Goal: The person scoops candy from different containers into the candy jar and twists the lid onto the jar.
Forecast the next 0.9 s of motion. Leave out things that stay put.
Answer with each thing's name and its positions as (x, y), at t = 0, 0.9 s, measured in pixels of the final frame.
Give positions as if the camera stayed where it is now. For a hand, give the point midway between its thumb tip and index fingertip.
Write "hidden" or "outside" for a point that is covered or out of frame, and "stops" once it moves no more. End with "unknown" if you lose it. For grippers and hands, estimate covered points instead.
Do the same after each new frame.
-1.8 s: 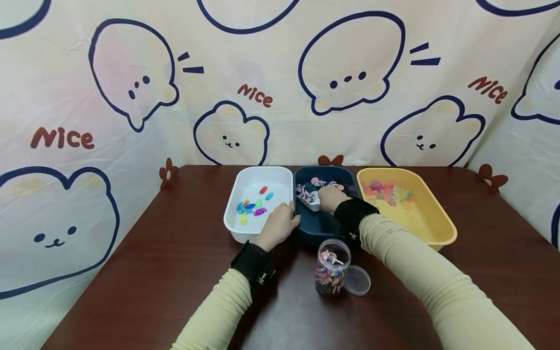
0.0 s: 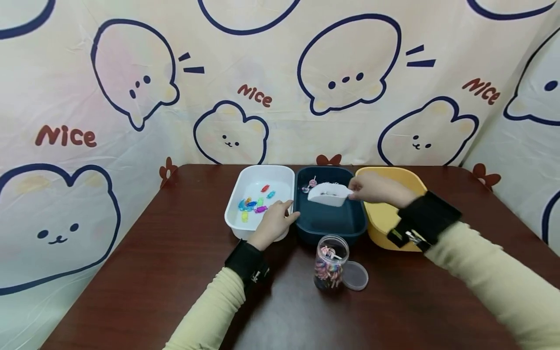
white plastic scoop: (331, 195) (357, 234)
left hand: (307, 207) (343, 249)
right hand: (361, 199) (386, 228)

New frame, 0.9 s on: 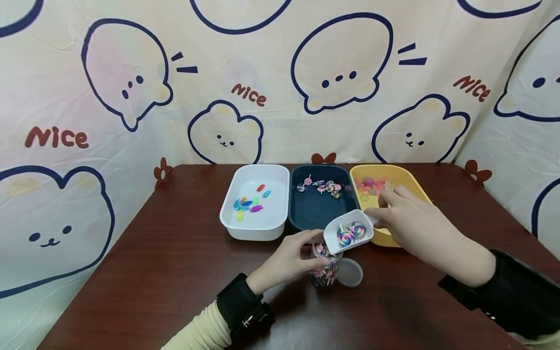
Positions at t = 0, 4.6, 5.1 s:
white plastic scoop: (351, 231) hidden (381, 186)
scoopful of swirl lollipop candies: (351, 233) (328, 253) (328, 253)
left hand: (337, 246) (363, 225) (360, 219)

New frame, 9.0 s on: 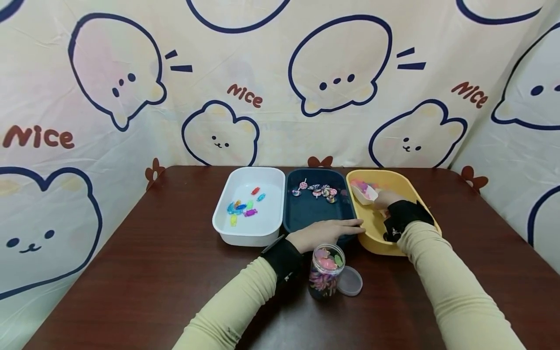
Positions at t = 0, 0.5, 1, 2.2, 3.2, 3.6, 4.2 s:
white plastic scoop: (367, 193) (376, 190) hidden (362, 243) (367, 238) stops
scoopful of pastel star candies: (363, 188) (371, 185) hidden (354, 245) (355, 243) (357, 240) (358, 239)
left hand: (362, 235) (361, 232) (329, 224) (338, 253) stops
right hand: (387, 205) (399, 206) unknown

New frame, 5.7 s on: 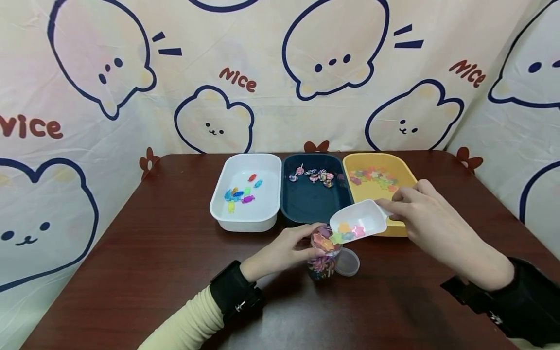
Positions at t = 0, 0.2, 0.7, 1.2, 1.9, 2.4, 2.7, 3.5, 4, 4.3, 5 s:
white plastic scoop: (361, 221) (363, 219) (381, 208) (389, 211) stops
round translucent jar lid: (347, 262) (347, 262) (347, 262) (347, 262) (347, 262) (346, 265) (343, 266) (325, 243) stops
scoopful of pastel star candies: (347, 233) (347, 233) (327, 240) (327, 240) (327, 240) (327, 240) (327, 240) hidden hidden hidden hidden
left hand: (336, 238) (336, 238) (335, 238) (336, 238) (335, 238) (335, 237) (335, 240) (335, 247) stops
right hand: (398, 212) (401, 212) (415, 214) (408, 220) (410, 223) (350, 264) (347, 274) (333, 243) (328, 243) unknown

